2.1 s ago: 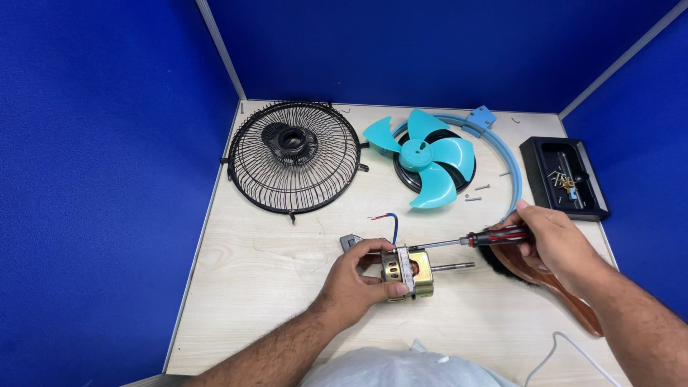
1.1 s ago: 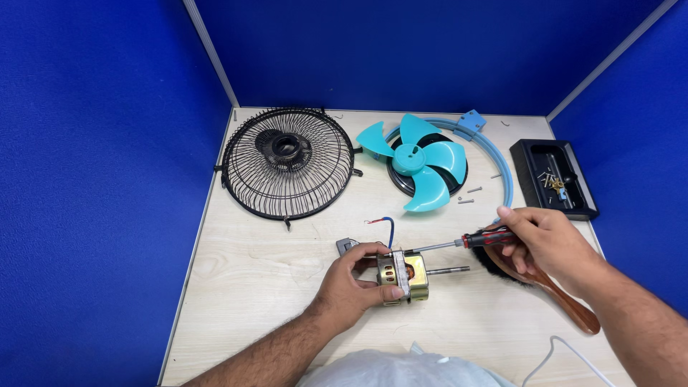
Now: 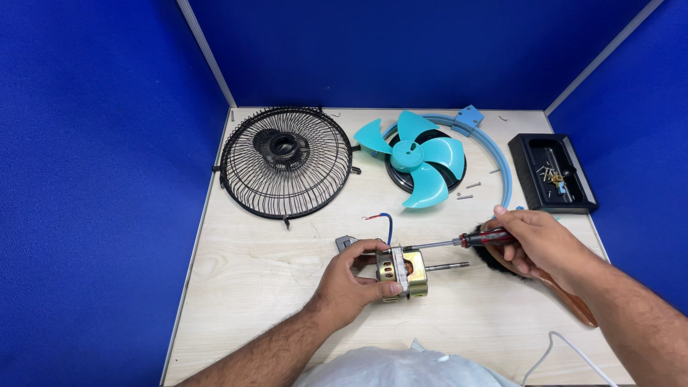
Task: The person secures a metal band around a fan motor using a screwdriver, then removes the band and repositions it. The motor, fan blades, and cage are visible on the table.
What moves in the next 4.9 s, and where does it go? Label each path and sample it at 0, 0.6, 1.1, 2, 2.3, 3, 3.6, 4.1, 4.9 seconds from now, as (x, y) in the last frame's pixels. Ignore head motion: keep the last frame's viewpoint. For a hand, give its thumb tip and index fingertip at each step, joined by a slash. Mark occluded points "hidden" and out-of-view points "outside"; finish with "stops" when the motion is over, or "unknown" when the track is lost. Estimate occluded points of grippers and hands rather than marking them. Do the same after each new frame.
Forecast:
red and black screwdriver: (470, 240) (470, 232) stops
right hand: (499, 215)/(487, 233) (506, 199)/(496, 226) (503, 198)/(496, 222) (507, 198)/(498, 202) (509, 199)/(490, 217) (507, 205)/(492, 211) (508, 205)/(498, 205) (503, 208)/(490, 223) (493, 221)/(482, 216)

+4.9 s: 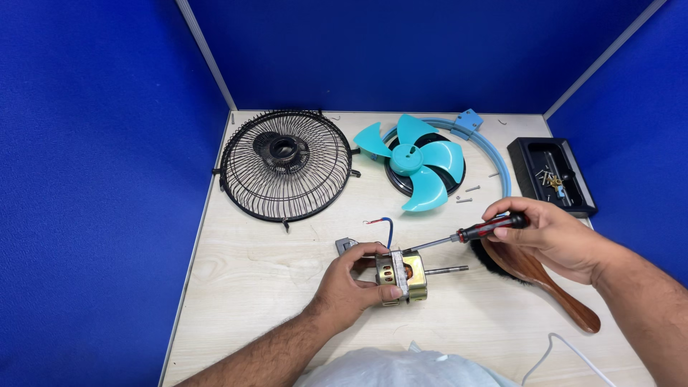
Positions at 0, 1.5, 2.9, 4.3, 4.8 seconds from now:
red and black screwdriver: (468, 234) (471, 247) (473, 252) (463, 264) (464, 272)
left hand: (401, 292)/(390, 254) (402, 297)/(393, 260) (403, 303)/(394, 267) (403, 315)/(384, 255) (403, 314)/(382, 256)
right hand: (494, 227)/(482, 222) (486, 244)/(483, 242) (490, 239)/(489, 254) (473, 283)/(484, 279) (471, 297)/(488, 278)

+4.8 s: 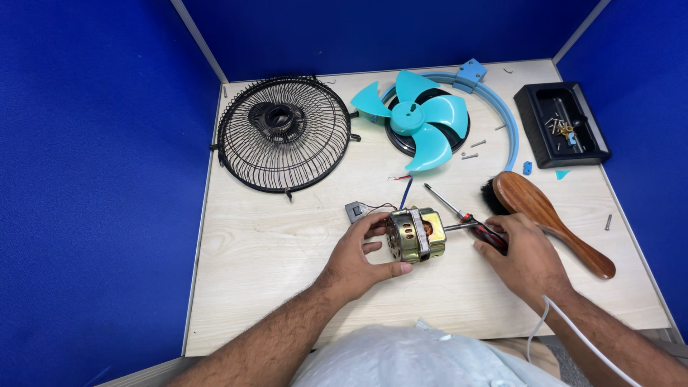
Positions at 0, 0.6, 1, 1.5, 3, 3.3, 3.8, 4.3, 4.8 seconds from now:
long silver screw: (470, 157) (466, 157) (473, 147) (452, 249) hidden hidden hidden hidden hidden
small metal nut: (463, 153) (463, 153) (463, 153) (463, 153) (463, 153) (463, 153) (458, 149) (443, 182) (394, 237)
left hand: (411, 269)/(387, 215) (406, 264)/(381, 214) (404, 257)/(388, 209) (412, 259)/(395, 211) (407, 254)/(390, 205) (405, 255)/(387, 205) (364, 244)/(362, 217) (373, 259)/(373, 243) (395, 246)/(397, 232)
right hand: (480, 248)/(496, 229) (472, 161)/(471, 155) (483, 153)/(483, 152) (460, 249)/(465, 241) (454, 270)/(446, 242) (486, 214)/(487, 208) (468, 154)/(464, 151) (452, 180)/(445, 188) (405, 238)/(390, 243)

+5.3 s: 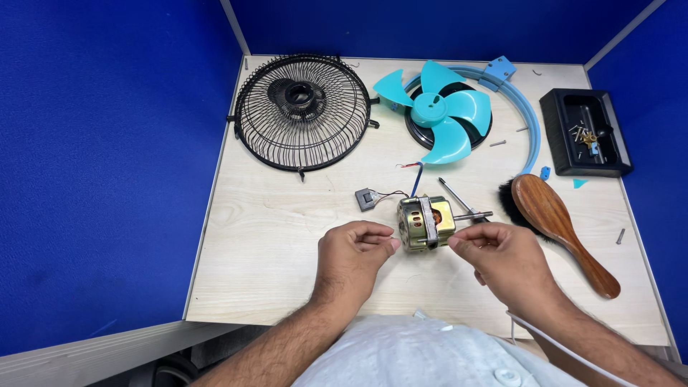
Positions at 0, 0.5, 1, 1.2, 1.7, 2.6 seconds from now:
brass-coloured fan motor: (426, 223) (436, 218) (438, 220) stops
left hand: (396, 243)/(391, 236) (414, 243)/(415, 243) (409, 240)/(407, 245) (416, 239)/(415, 240) (419, 244)/(417, 248) (423, 246)/(418, 243)

